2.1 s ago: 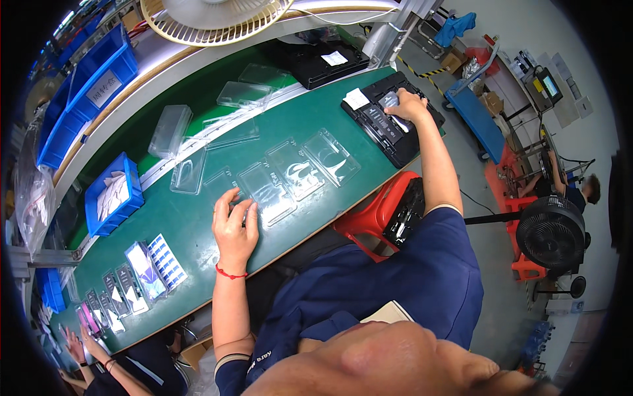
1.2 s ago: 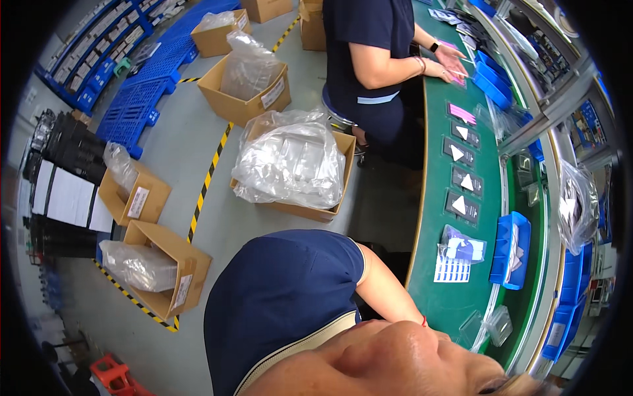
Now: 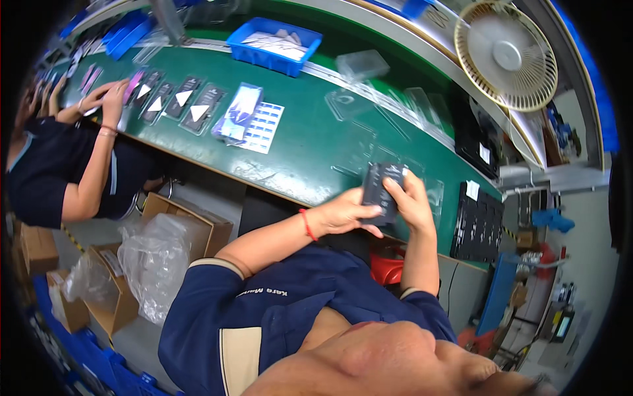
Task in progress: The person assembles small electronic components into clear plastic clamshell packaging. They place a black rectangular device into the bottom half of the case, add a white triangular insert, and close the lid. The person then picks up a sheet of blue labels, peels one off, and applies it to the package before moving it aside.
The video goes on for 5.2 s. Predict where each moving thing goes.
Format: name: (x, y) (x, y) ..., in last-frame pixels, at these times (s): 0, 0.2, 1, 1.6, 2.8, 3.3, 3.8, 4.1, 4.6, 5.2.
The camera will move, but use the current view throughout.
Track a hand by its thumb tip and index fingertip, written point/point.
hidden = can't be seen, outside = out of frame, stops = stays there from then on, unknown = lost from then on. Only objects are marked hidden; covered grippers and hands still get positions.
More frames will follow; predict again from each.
black phone battery: hidden (362, 175) (356, 142) (354, 149) (354, 149) (354, 149) (354, 149) (346, 147) (321, 138) (284, 126)
black phone battery: hidden (342, 177) (336, 163) (378, 178) (384, 182) (384, 182) (384, 182) (376, 171) (317, 151) (317, 151)
black phone battery: hidden hidden hidden (352, 172) (413, 183) (361, 148) stops
black phone battery: (381, 193) (343, 185) (329, 167) (339, 174) (368, 181) (409, 198) (426, 208) (421, 199) (388, 168) (380, 165)
clear plastic case: (354, 147) (354, 147) (354, 147) (354, 147) (354, 147) (354, 147) (354, 147) (345, 149) (321, 140) (286, 128)
clear plastic case: (378, 182) (378, 182) (378, 182) (378, 182) (378, 182) (378, 182) (378, 182) (371, 173) (317, 154) (317, 154)
clear plastic case: (433, 201) (433, 201) (433, 201) (433, 201) (433, 201) (433, 201) (433, 201) (418, 201) (388, 169) (381, 167)
left hand: (380, 208)/(392, 195) (353, 195)/(361, 179) (340, 186)/(339, 168) (347, 195)/(351, 171) (365, 201)/(367, 176) (397, 216)/(404, 192) (367, 216)/(377, 180) (366, 212)/(370, 174) (315, 145)/(316, 115) (279, 45)/(282, 43)
right hand: (385, 180)/(383, 173) (371, 166)/(366, 162) (351, 163)/(357, 133) (378, 178)/(392, 159) (402, 180)/(419, 164) (407, 192)/(415, 167) (425, 206)/(436, 187) (384, 226)/(405, 188) (353, 198)/(363, 162) (344, 193)/(354, 158)

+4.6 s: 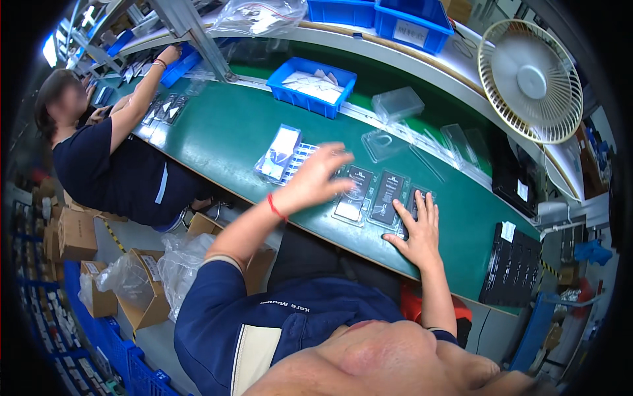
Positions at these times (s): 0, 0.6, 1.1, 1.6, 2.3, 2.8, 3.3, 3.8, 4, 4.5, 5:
black phone battery: (351, 181) (317, 170) (317, 170) (317, 170) (317, 170) (317, 170) (317, 170) (317, 170) (317, 170) (268, 146) (204, 118)
black phone battery: (353, 194) (353, 194) (353, 194) (353, 194) (353, 194) (353, 194) (353, 194) (353, 194) (353, 194) (289, 164) (219, 127)
black phone battery: (388, 198) (388, 198) (388, 198) (388, 198) (388, 198) (388, 198) (388, 198) (388, 198) (388, 198) (323, 168) (254, 134)
black phone battery: (416, 211) (409, 208) (409, 208) (409, 208) (409, 208) (409, 208) (409, 208) (409, 208) (407, 210) (352, 181) (270, 145)
clear plastic case: (352, 183) (318, 172) (318, 172) (318, 172) (318, 172) (318, 172) (318, 172) (318, 172) (318, 172) (269, 148) (204, 118)
clear plastic case: (353, 196) (353, 196) (353, 196) (353, 196) (353, 196) (353, 196) (353, 196) (353, 196) (353, 196) (289, 165) (218, 128)
clear plastic case: (388, 199) (388, 199) (388, 199) (388, 199) (388, 199) (388, 199) (388, 199) (388, 199) (388, 199) (323, 170) (254, 134)
clear plastic case: (417, 212) (409, 210) (409, 210) (409, 210) (409, 210) (409, 210) (409, 210) (409, 210) (407, 213) (353, 183) (270, 146)
white triangular insert: hidden hidden hidden (321, 156) (335, 174) (311, 169) stops
white triangular insert: hidden hidden hidden hidden hidden (339, 183) (344, 188) (341, 191) (341, 191) (287, 163) (214, 129)
white triangular insert: hidden hidden hidden hidden hidden (348, 187) (380, 195) (380, 196) (380, 196) (322, 168) (247, 133)
white triangular insert: hidden hidden hidden hidden hidden hidden (361, 191) (406, 211) (409, 210) (349, 181) (272, 144)
bunch of white triangular inserts: hidden (320, 83) (313, 98) (292, 160) (307, 170) (340, 184) (350, 189) (322, 87) hidden hidden hidden
sheet of blue labels: (299, 163) (299, 163) (299, 163) (299, 163) (299, 163) (299, 163) (299, 163) (299, 163) (299, 163) (260, 135) hidden
shiny blue-white plastic packet: (279, 152) (279, 152) (279, 152) (279, 152) (279, 152) (279, 152) (279, 152) (263, 144) (258, 140) (245, 134) (188, 110)
left hand: (349, 186)/(350, 157) (318, 83)/(321, 81) (310, 96)/(311, 92) (286, 157)/(286, 149) (311, 168)/(308, 161) (347, 185)/(345, 180) (355, 192)/(355, 185) (323, 92)/(321, 77) (316, 120)/(300, 93) (280, 161)/(265, 140) (209, 125)/(199, 113)
right hand: (385, 238)/(397, 203) (377, 233)/(388, 200) (385, 199)/(398, 176) (326, 150)/(326, 152) (342, 176)/(345, 172) (354, 189)/(356, 185) (380, 195)/(385, 186) (403, 221)/(412, 206) (384, 240)/(394, 203) (316, 210)/(317, 180) (263, 164)/(269, 132)

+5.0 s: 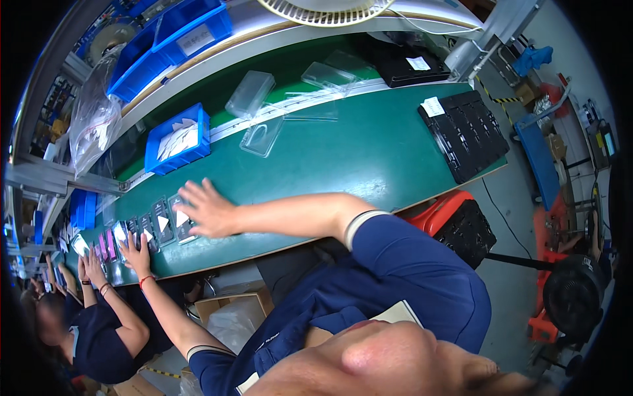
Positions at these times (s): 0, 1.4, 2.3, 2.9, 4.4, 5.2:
black slotted tray with white label: (463, 134) (463, 134) (463, 134) (463, 134) (462, 241) (454, 231)
clear plastic case: (261, 136) (297, 147) (300, 162) (287, 164) (283, 169) (283, 169)
clear plastic case: hidden (299, 144) (299, 161) (310, 143) stops
left hand: (142, 236)/(129, 233) (288, 154)/(283, 143) (293, 165)/(296, 169) (274, 164)/(275, 167) (264, 161)/(261, 171) (358, 166)/(352, 146)
right hand: (193, 234)/(176, 207) (295, 171)/(291, 132) (300, 177)/(290, 150) (309, 161)/(309, 127) (444, 269)/(450, 258) (432, 110)/(435, 105)

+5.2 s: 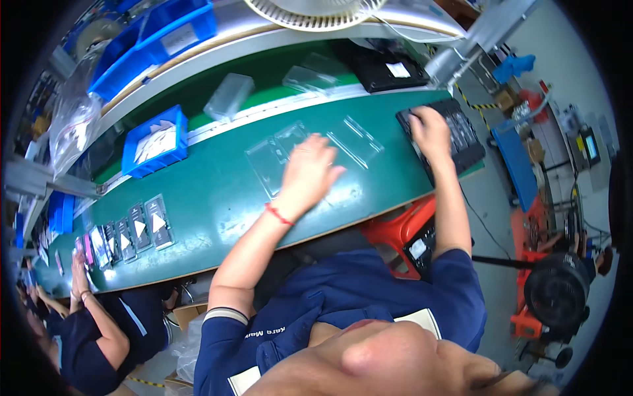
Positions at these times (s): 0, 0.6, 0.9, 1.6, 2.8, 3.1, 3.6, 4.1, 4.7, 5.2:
clear plastic case: (355, 142) (337, 147) (326, 154) (318, 159) stops
clear plastic case: (267, 166) (267, 166) (267, 166) (248, 176) (244, 180) stops
clear plastic case: (295, 144) (295, 144) (295, 144) (285, 161) (279, 163) stops
clear plastic case: (324, 65) (317, 69) (335, 68) (351, 151) stops
black phone battery: hidden hidden hidden hidden hidden (441, 139) (426, 145) (383, 145) (255, 161) (235, 185)
black phone battery: hidden hidden hidden hidden hidden hidden hidden hidden (238, 215) (258, 195)
black phone battery: hidden hidden hidden hidden hidden hidden hidden hidden (219, 229) (230, 215)
black phone battery: hidden hidden hidden hidden hidden hidden hidden hidden (223, 223) (232, 209)
left hand: (338, 171)/(332, 150) (343, 179)/(338, 162) (332, 174)/(324, 168) (306, 168)/(286, 141) (284, 154)/(279, 146) (283, 152)/(280, 145) (283, 152)/(279, 147) (333, 198)/(330, 176) (251, 222)/(250, 205) (264, 211)/(256, 196)
right hand: (413, 117)/(416, 113) (332, 87)/(321, 67) (341, 88)/(344, 65) (463, 124)/(471, 124) (441, 127)/(456, 129) (431, 137)/(449, 135) (413, 150)/(434, 143) (375, 142)/(377, 133) (249, 152)/(247, 135) (259, 191)/(246, 171)

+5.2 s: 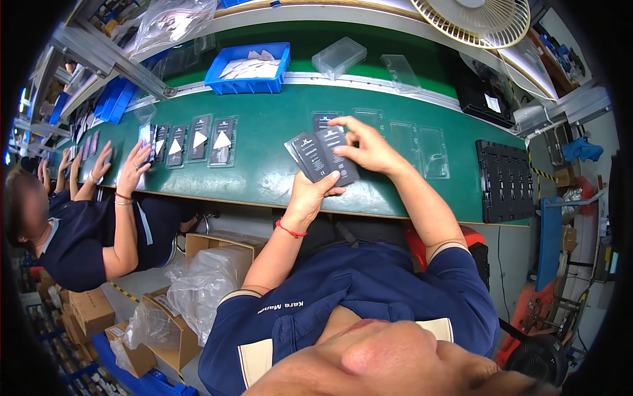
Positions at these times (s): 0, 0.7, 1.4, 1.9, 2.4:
black phone battery: (336, 154) (353, 139) stops
black phone battery: (315, 158) (377, 150) (378, 156) stops
black phone battery: (305, 157) (347, 156) (386, 156) (422, 157) (403, 157)
left hand: (336, 172)/(332, 156) (363, 168)/(364, 150) (393, 178)/(389, 149) (321, 112)/(320, 102) (255, 67)/(254, 63)
right hand: (338, 152)/(332, 128) (371, 144)/(372, 116) (384, 159)/(393, 127) (420, 159)/(427, 134) (405, 155)/(411, 131)

